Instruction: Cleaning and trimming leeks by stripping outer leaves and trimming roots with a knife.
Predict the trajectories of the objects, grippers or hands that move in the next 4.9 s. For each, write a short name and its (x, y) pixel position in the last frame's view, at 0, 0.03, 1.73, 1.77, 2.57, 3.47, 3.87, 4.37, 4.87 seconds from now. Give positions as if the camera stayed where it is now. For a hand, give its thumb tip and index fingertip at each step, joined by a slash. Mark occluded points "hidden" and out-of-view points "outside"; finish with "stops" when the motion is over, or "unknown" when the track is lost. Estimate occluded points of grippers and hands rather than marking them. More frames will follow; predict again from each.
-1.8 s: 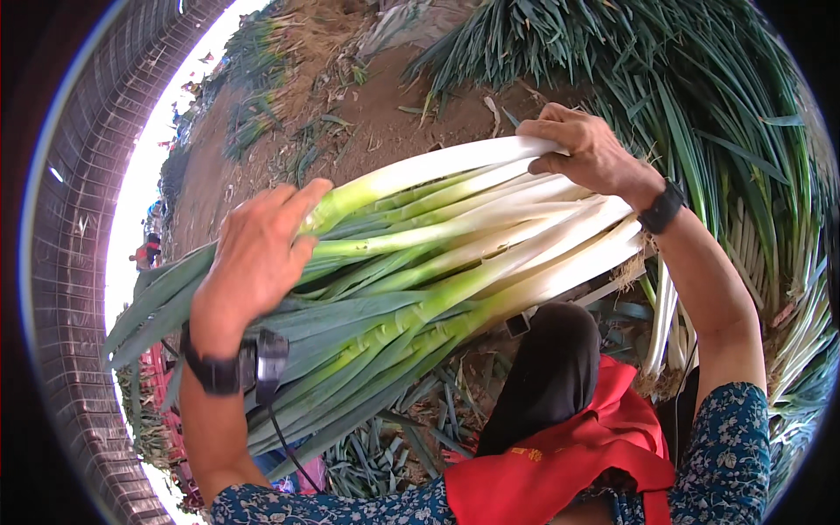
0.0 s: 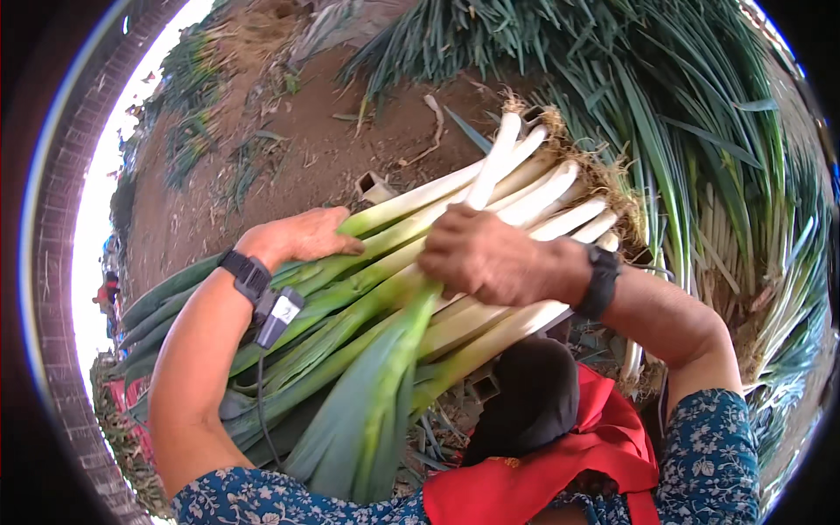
broad-leaved leek: (423, 299) (416, 311) (375, 285) (371, 285) (371, 308) hidden hidden hidden hidden
left hand: (366, 244)/(349, 225) (364, 246)/(347, 227) (373, 265)/(371, 229) (373, 264)/(371, 228) (409, 293)/(391, 239) (483, 252)/(478, 228) (656, 402)/(660, 391) (672, 388)/(668, 377) (687, 382)/(687, 368)
right hand: (450, 293)/(444, 272) (439, 308)/(433, 286) (472, 200)/(479, 192) (466, 200)/(477, 188) (447, 191)/(485, 175) (719, 310)/(719, 312) (753, 336)/(755, 333) (761, 341)/(758, 344) (765, 392)/(765, 385)

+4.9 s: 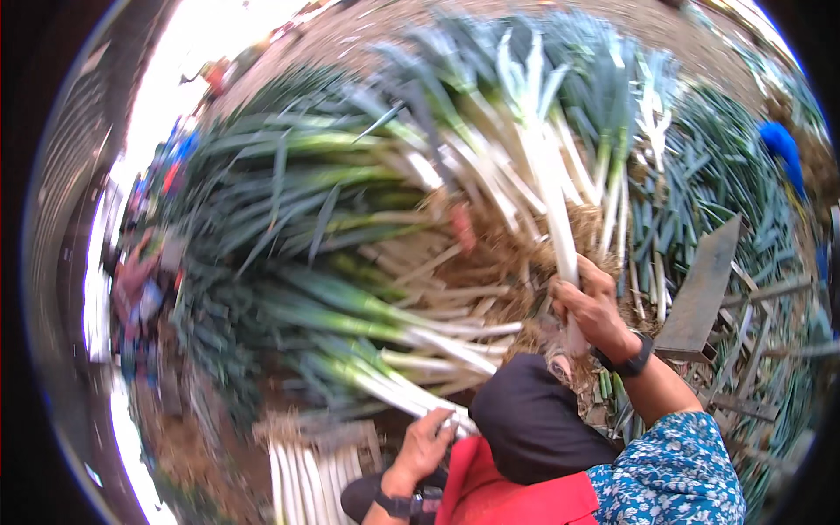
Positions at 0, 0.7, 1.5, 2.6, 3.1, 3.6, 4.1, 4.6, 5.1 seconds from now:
long leek: (535, 142) outside outside hidden hidden hidden hidden hidden hidden
white-stemmed leek: hidden hidden hidden hidden hidden hidden (560, 120) (548, 111) (511, 158)
thick white-stemmed leek: hidden hidden hidden hidden hidden hidden hidden (561, 112) (526, 163)
left hand: (457, 426)/(453, 412) outside outside (434, 474)/(436, 456) (480, 418)/(477, 409) (493, 403)/(493, 395) (496, 406)/(492, 401) (496, 415)/(492, 409) (450, 448)/(449, 435)
right hand: (559, 281)/(556, 270) outside (270, 464)/(262, 462) (513, 252)/(521, 255) (588, 200)/(589, 200) (553, 204)/(557, 203) (582, 195)/(593, 190) (568, 180)/(560, 177) (461, 272)/(458, 276)

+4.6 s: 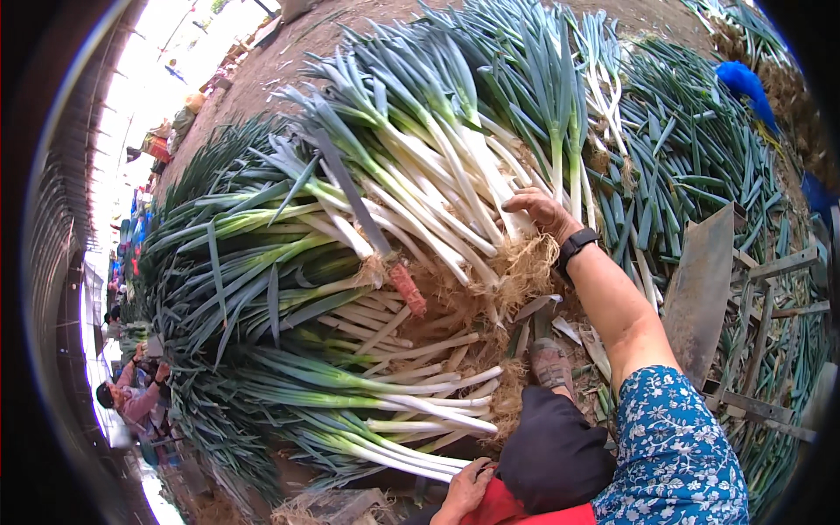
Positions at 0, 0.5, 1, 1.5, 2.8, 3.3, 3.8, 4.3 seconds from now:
white-stemmed leek: (459, 131) (352, 356) hidden outside outside outside outside outside
thick white-stemmed leek: (474, 129) (395, 296) hidden outside outside stops
left hand: (491, 469)/(487, 460) (452, 511)/(449, 498) outside outside outside outside outside outside
right hand: (504, 209)/(494, 207) (378, 408)/(379, 408) outside outside outside outside outside outside

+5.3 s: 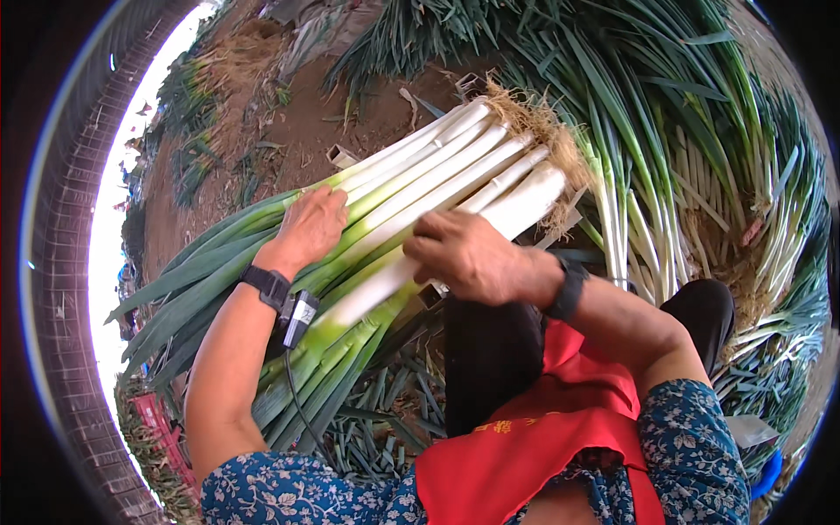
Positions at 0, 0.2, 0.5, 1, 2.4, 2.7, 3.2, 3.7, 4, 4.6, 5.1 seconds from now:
thick white-stemmed leek: (335, 322) (334, 282) (345, 271) (359, 259) (378, 252) (378, 252) hidden hidden hidden hidden hidden
left hand: (339, 212)/(342, 202) (357, 237)/(352, 218) (379, 271)/(368, 226) (382, 264)/(384, 225) (394, 301)/(370, 224) (401, 298)/(379, 224) (380, 367)/(364, 316) (337, 344)/(332, 309) (370, 328)/(350, 286) (384, 290)/(361, 247) (389, 281)/(348, 238)
right hand: (424, 282)/(424, 258) (418, 230)/(410, 209) (445, 220)/(445, 202) (460, 203)/(475, 187) (472, 180)/(465, 160) (476, 159)/(462, 132) (472, 153)/(463, 126) (474, 164)/(468, 135) (482, 163)/(466, 137) (474, 162)/(469, 136) (650, 220)/(643, 211)

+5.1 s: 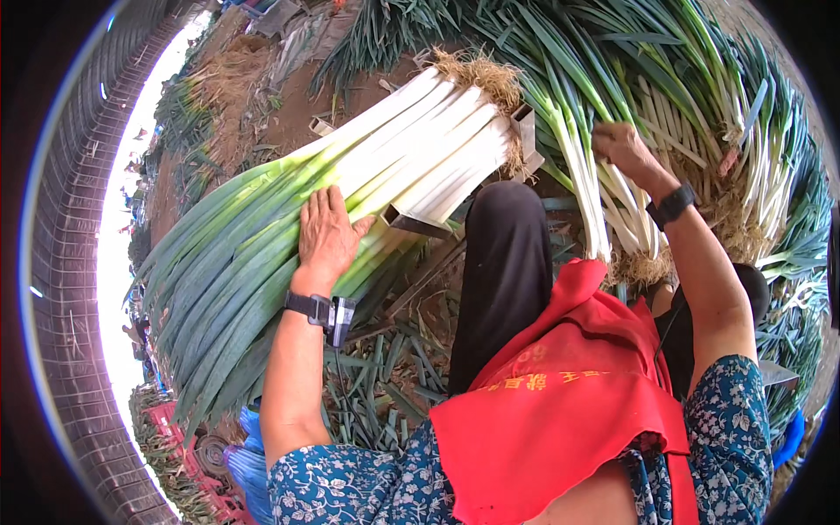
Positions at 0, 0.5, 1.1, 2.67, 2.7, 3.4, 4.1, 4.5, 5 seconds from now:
leek with bushy roots: hidden hidden hidden (711, 40) (680, 19) (352, 217) (365, 195) hidden hidden
left hand: (367, 217)/(332, 186) (528, 157)/(529, 142) (588, 251)/(585, 244) (550, 210)/(549, 194) (529, 203)/(528, 186) (346, 233)/(335, 209) (352, 217)/(348, 198) (569, 220)/(584, 199) (589, 209)/(593, 202)
right hand: (594, 138)/(589, 135) (823, 174)/(820, 166) (705, 265)/(702, 263) (705, 129)/(677, 130) (689, 122)/(657, 127) (433, 166)/(415, 143) (429, 142)/(425, 131) (700, 208)/(698, 194) (574, 419)/(572, 421)

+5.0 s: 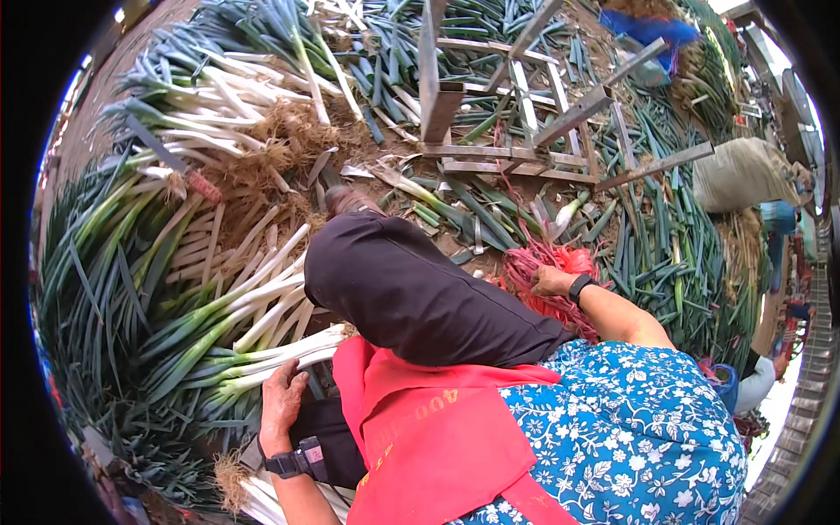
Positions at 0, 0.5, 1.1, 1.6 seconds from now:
red tying strip: hidden (503, 172) (414, 283) (221, 298)
left hand: (303, 378)/(295, 364) (339, 358)/(333, 343) (400, 301)/(402, 281) (188, 504)/(187, 497)
right hand: (534, 288)/(536, 287) (499, 207)/(504, 191) (451, 281)/(442, 278) (500, 222)/(492, 213)

